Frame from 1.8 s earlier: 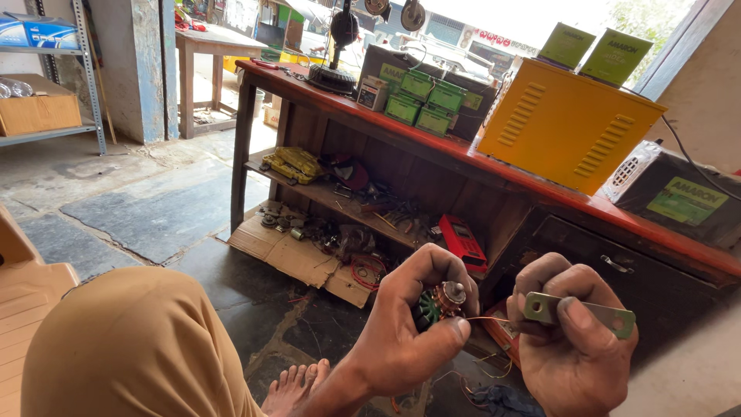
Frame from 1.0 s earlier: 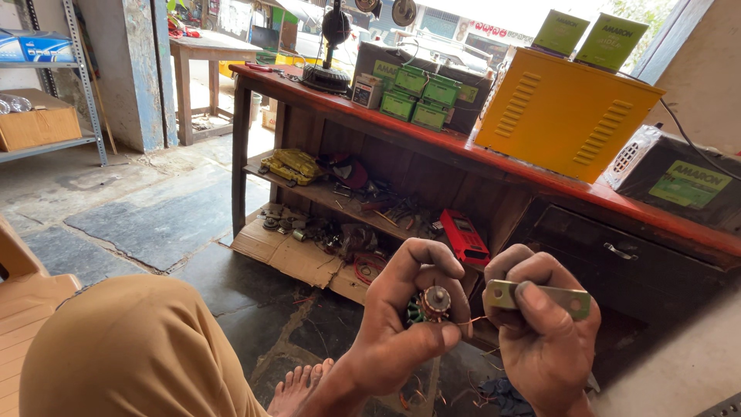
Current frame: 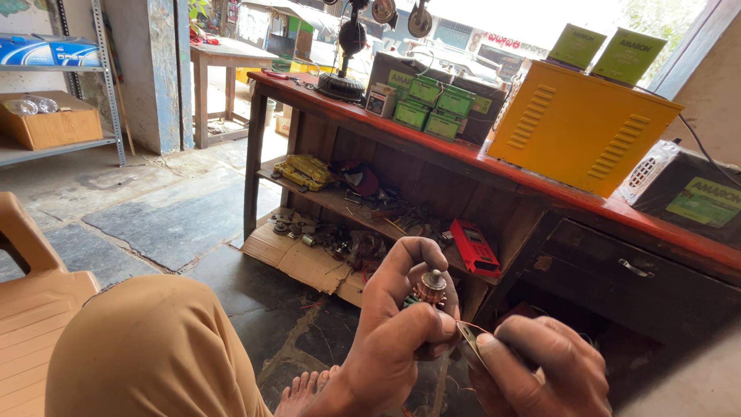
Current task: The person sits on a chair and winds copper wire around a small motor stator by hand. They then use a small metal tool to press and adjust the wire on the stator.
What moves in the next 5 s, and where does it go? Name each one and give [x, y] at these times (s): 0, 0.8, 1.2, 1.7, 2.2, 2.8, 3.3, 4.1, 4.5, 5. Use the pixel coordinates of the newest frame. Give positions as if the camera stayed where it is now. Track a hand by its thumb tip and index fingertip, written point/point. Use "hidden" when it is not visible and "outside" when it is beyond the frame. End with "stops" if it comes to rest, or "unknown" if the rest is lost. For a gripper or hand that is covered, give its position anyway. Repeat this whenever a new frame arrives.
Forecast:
small motor stator with copper windings: [428, 292] [433, 294] [439, 295] [419, 286] [433, 299] [443, 308] [446, 298] [448, 295] [440, 293] [441, 291]
flat metal strip with two holes: [477, 351] [491, 363] [485, 351] [568, 341] [530, 304] [529, 338] [521, 346] [518, 327] [521, 311] [499, 318]
thin copper wire: [472, 326] [476, 321] [479, 316] [483, 309] [473, 310] [474, 307] [476, 304] hidden hidden hidden
left hand: [443, 318]/[441, 264] [443, 307]/[443, 262] [448, 308]/[447, 269] [434, 303]/[424, 258] [454, 313]/[426, 258] [467, 316]/[433, 262] [468, 310]/[434, 255] [471, 308]/[438, 251] [461, 305]/[435, 249] [461, 299]/[429, 249]
right hand: [457, 351]/[480, 337] [461, 349]/[481, 334] [466, 353]/[485, 338] [556, 326]/[550, 319] [551, 297]/[509, 302] [484, 308]/[509, 326] [482, 307]/[514, 331] [481, 289]/[507, 312] [489, 299]/[501, 307] [472, 293]/[496, 306]

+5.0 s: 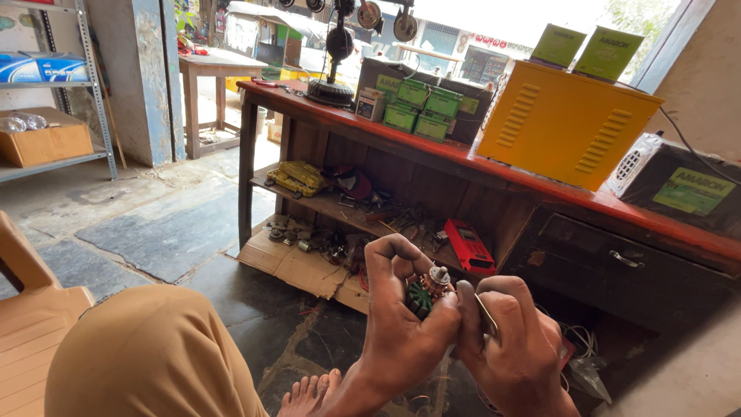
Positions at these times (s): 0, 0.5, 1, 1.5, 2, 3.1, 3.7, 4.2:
small motor stator with copper windings: [428, 291] [433, 293] [442, 297] [453, 296] [443, 296] [401, 278] [434, 289] [462, 326]
flat metal strip with two holes: [485, 314] [497, 302] [590, 269] [622, 269] [554, 257] [583, 258] [535, 310] [560, 265]
thin copper wire: hidden [459, 285] [502, 306] [519, 312] [504, 300] [460, 278] [480, 302] [516, 313]
left hand: [448, 297]/[415, 251] [456, 290]/[414, 263] [458, 306]/[437, 256] [469, 311]/[462, 261] [466, 306]/[450, 262] [427, 288]/[405, 246] [448, 302]/[442, 260] [495, 328]/[476, 298]
right hand: [458, 292]/[481, 303] [469, 282]/[497, 293] [576, 253]/[577, 268] [609, 251]/[607, 275] [546, 244]/[544, 261] [572, 248]/[576, 257] [510, 289]/[524, 287] [534, 253]/[542, 270]

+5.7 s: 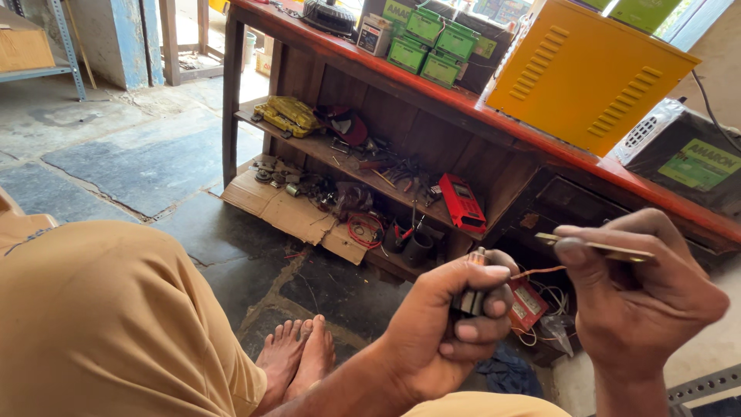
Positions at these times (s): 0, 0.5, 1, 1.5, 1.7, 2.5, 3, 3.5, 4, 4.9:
small motor stator with copper windings: [471, 290] [489, 300] [468, 294] [471, 304] [472, 305] [473, 313] [464, 305] [474, 315] [473, 311] [472, 283]
flat metal strip with two holes: [596, 247] [621, 231] [556, 267] [556, 271] [556, 277] [568, 281] [539, 287] [576, 288] [562, 303] [643, 267]
thin copper wire: [537, 271] [560, 292] [509, 256] [510, 261] [511, 263] [514, 272] [495, 264] [515, 276] [513, 271] [549, 293]
left hand: [493, 272]/[501, 273] [546, 314]/[532, 294] [483, 252]/[495, 278] [489, 257]/[496, 289] [490, 258]/[490, 291] [483, 252]/[481, 306] [476, 246]/[479, 291] [478, 254]/[480, 311] [482, 250]/[488, 303] [515, 299]/[515, 295]
right hand: [557, 234]/[578, 228] [590, 214]/[607, 217] [531, 268]/[541, 253] [529, 268]/[538, 251] [529, 269]/[541, 252] [535, 267]/[549, 258] [513, 267]/[537, 256] [551, 279]/[554, 260] [535, 278]/[554, 263] [621, 248]/[616, 245]

